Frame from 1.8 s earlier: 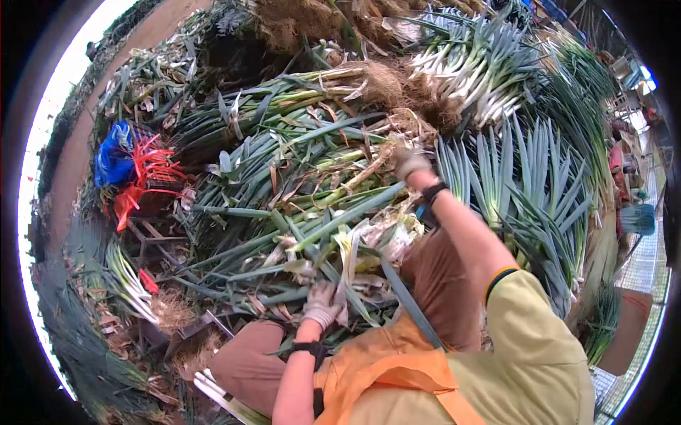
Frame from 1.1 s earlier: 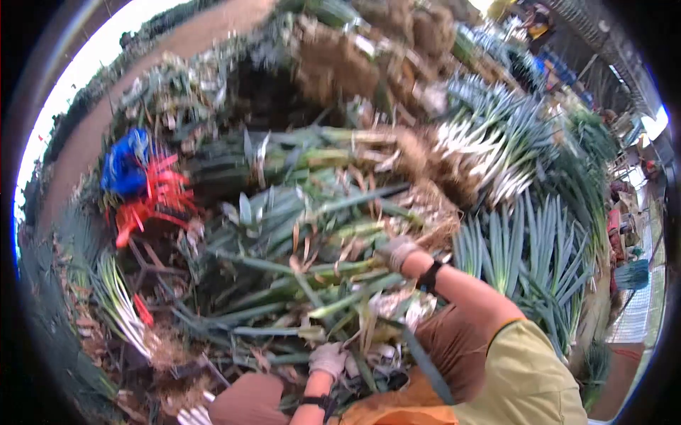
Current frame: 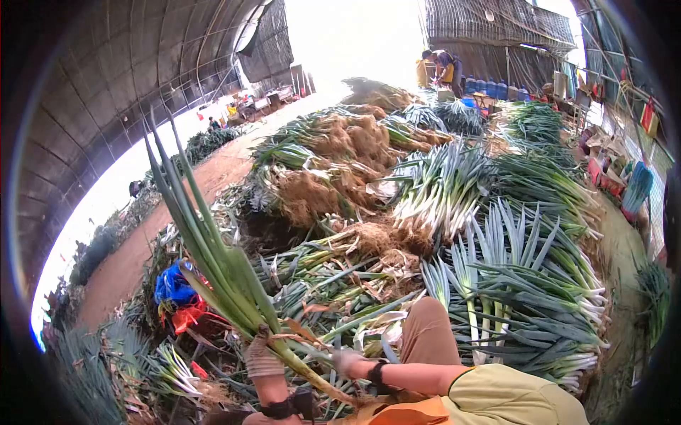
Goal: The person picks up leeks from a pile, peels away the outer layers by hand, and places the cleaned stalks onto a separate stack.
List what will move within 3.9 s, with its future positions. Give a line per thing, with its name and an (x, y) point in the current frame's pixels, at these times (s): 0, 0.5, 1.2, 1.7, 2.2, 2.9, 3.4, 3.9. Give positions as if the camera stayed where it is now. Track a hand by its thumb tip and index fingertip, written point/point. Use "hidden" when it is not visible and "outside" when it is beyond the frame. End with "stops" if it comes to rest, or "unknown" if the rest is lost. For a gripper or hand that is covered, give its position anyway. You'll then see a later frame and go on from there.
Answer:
thick leek with long green leaves: (259, 324) (228, 310) (254, 319) (239, 331) (236, 321) (190, 364) (178, 334) (178, 360)
left hand: (262, 327)/(254, 318) (205, 312)/(224, 298) (315, 359)/(313, 360) (277, 352)/(277, 360) (266, 364)/(266, 353) (196, 345)/(176, 330) (152, 307)/(152, 307) (160, 344)/(156, 342)
right hand: (337, 366)/(340, 365) (307, 381)/(302, 368) (320, 378)/(315, 368) (321, 383)/(319, 372) (322, 365)/(316, 372) (364, 352)/(365, 348) (335, 352)/(320, 338) (357, 322)/(355, 325)

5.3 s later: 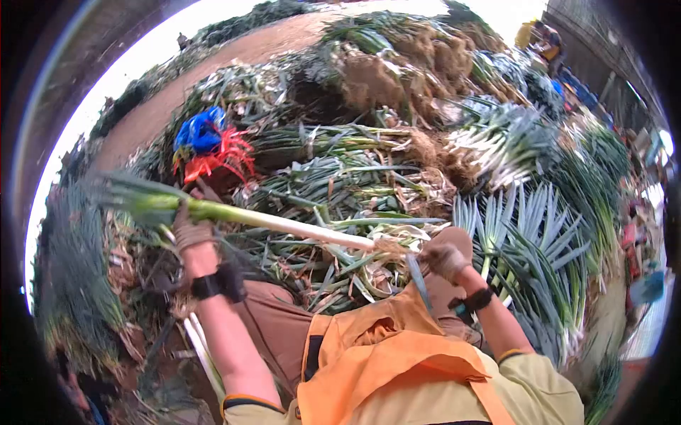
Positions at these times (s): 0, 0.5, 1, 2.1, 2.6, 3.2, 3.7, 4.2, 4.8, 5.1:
thick leek with long green leaves: (223, 211) (254, 194) (558, 280) hidden hidden hidden hidden hidden hidden hidden
bunch of unpeeled leeks: hidden hidden hidden (347, 231) (354, 239) (345, 237) (327, 194) (353, 188) (344, 173) (344, 173)
left hand: (179, 201)/(187, 190) (209, 200)/(219, 184) (448, 272)/(456, 247) (352, 254)/(350, 251) (363, 281)/(359, 287) (331, 265)/(337, 265) (302, 218)/(306, 219) (339, 237)/(334, 236) (353, 280)/(350, 286) (329, 234)/(328, 239)
right hand: (434, 254)/(431, 258) (380, 233)/(376, 213) (566, 301)/(567, 295) (333, 297)/(328, 297) (373, 224)/(372, 221) (359, 235)/(360, 235) (345, 191)/(340, 185) (371, 240)/(372, 229) (376, 249)/(379, 245) (331, 205)/(331, 198)

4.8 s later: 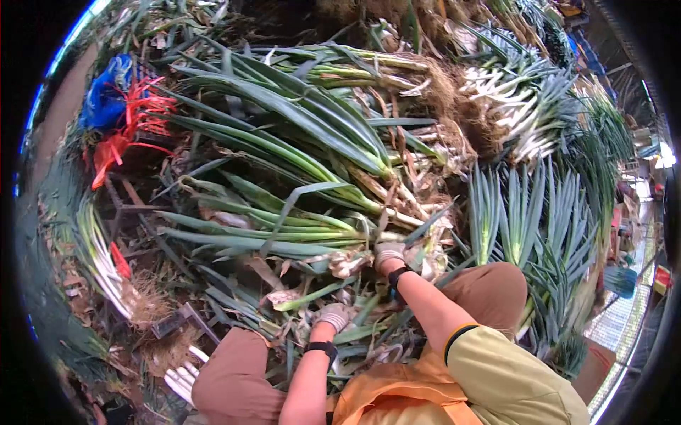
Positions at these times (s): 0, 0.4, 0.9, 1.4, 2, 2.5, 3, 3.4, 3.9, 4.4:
slender leek with bent leaves: hidden (283, 225) (262, 342) (221, 357) outside outside outside outside outside (154, 397)
left hand: (350, 309)/(343, 310) (316, 279)/(313, 277) (238, 343)/(254, 321) (321, 378)/(318, 365) outside/(262, 423) outside outside outside outside (81, 395)/(86, 391)
right hand: (376, 257)/(379, 247) (320, 251)/(316, 229) (382, 314)/(384, 297) (400, 424)/(393, 406) (397, 424)/(387, 412) (377, 393)/(370, 387) (401, 360)/(398, 343) outside outside (373, 374)/(367, 363)

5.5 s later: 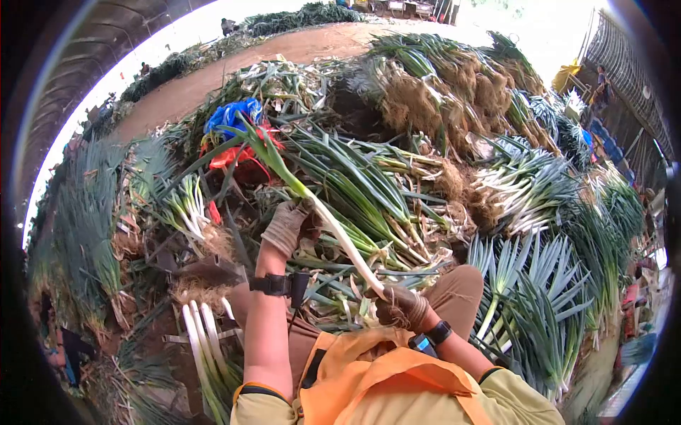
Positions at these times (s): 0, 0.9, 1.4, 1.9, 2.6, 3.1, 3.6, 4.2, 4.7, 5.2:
slender leek with bent leaves: (311, 200) (345, 250) (293, 245) (370, 230) (359, 189) (175, 187) (198, 202) hidden hidden hidden
leek with broad fanned leaves: hidden hidden hidden hidden hidden (358, 204) (373, 222) (354, 206) (337, 243) (327, 260)
leek with narrow leaves: hidden hidden hidden hidden hidden hidden hidden (353, 186) (358, 223) (352, 227)
left hand: (309, 199)/(317, 201) (336, 228)/(345, 226) (296, 230)/(297, 233) (363, 294)/(366, 289) (354, 286)/(353, 270) (205, 218)/(206, 215) (195, 232)/(198, 232) (344, 241)/(347, 242) (352, 271)/(364, 274) (350, 315)/(356, 308)
right hand: (386, 291)/(366, 297) (372, 314)/(374, 301) (443, 310)/(433, 299) (377, 223)/(369, 219) (348, 181)/(349, 172) (320, 267)/(315, 258) (399, 254)/(406, 245) (369, 223)/(373, 226) (372, 278)/(370, 276) (347, 292)/(350, 290)

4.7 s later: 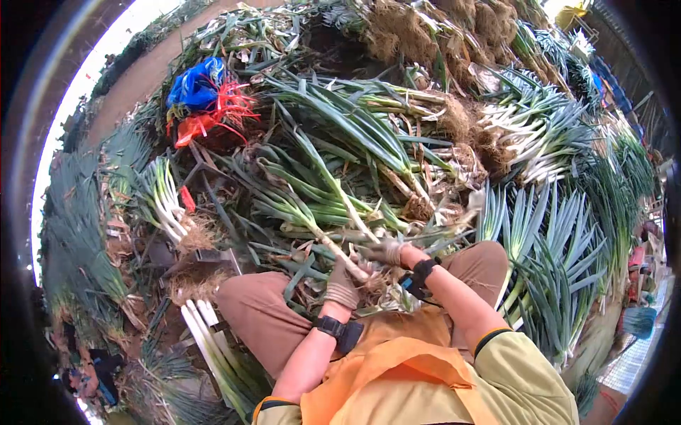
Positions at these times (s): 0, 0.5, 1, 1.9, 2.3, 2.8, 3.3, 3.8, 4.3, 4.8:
leek with broad fanned leaves: (317, 232) (312, 247) (300, 247) (302, 241) (196, 168) (256, 166) (267, 174) (264, 175) (230, 191) (121, 189)
leek with narrow leaves: (343, 199) (332, 214) stops
left hand: (343, 257)/(357, 260) (348, 300)/(353, 291) (269, 243)/(271, 233) (289, 245)/(285, 231) (141, 181)/(157, 167) (221, 202)/(231, 181) (268, 240)/(261, 219) (320, 332)/(320, 321) (191, 192)/(183, 184) (63, 178)/(70, 162)
right hand: (368, 258)/(367, 252) (339, 287)/(343, 280) (340, 287)/(341, 280) (340, 366)/(336, 367) (373, 317)/(368, 312) (313, 296)/(318, 271) (334, 295)/(336, 269) (335, 305)/(332, 277) (302, 296)/(286, 293) (398, 285)/(390, 279)

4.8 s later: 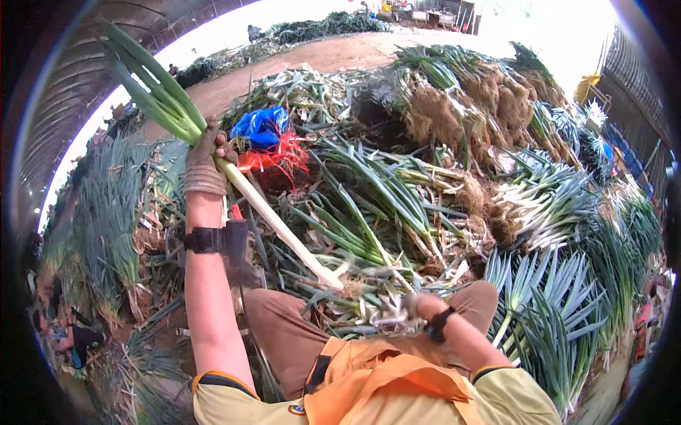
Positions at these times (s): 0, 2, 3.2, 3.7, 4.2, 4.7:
leek with broad fanned leaves: (226, 165) (262, 211) (522, 182) hidden hidden hidden
leek with narrow leaves: (367, 232) (367, 232) (367, 232) (386, 190) (390, 191) (376, 221)
left hand: (213, 123)/(216, 120) (251, 191)/(255, 194) (384, 307)/(383, 304) (347, 244)/(347, 246) (354, 207)/(353, 210) (343, 218)/(342, 219)
right hand: (408, 314)/(402, 310) (366, 293)/(367, 264) (466, 229)/(464, 226) (369, 301)/(375, 301) (377, 257)/(381, 259) (353, 288)/(352, 283)

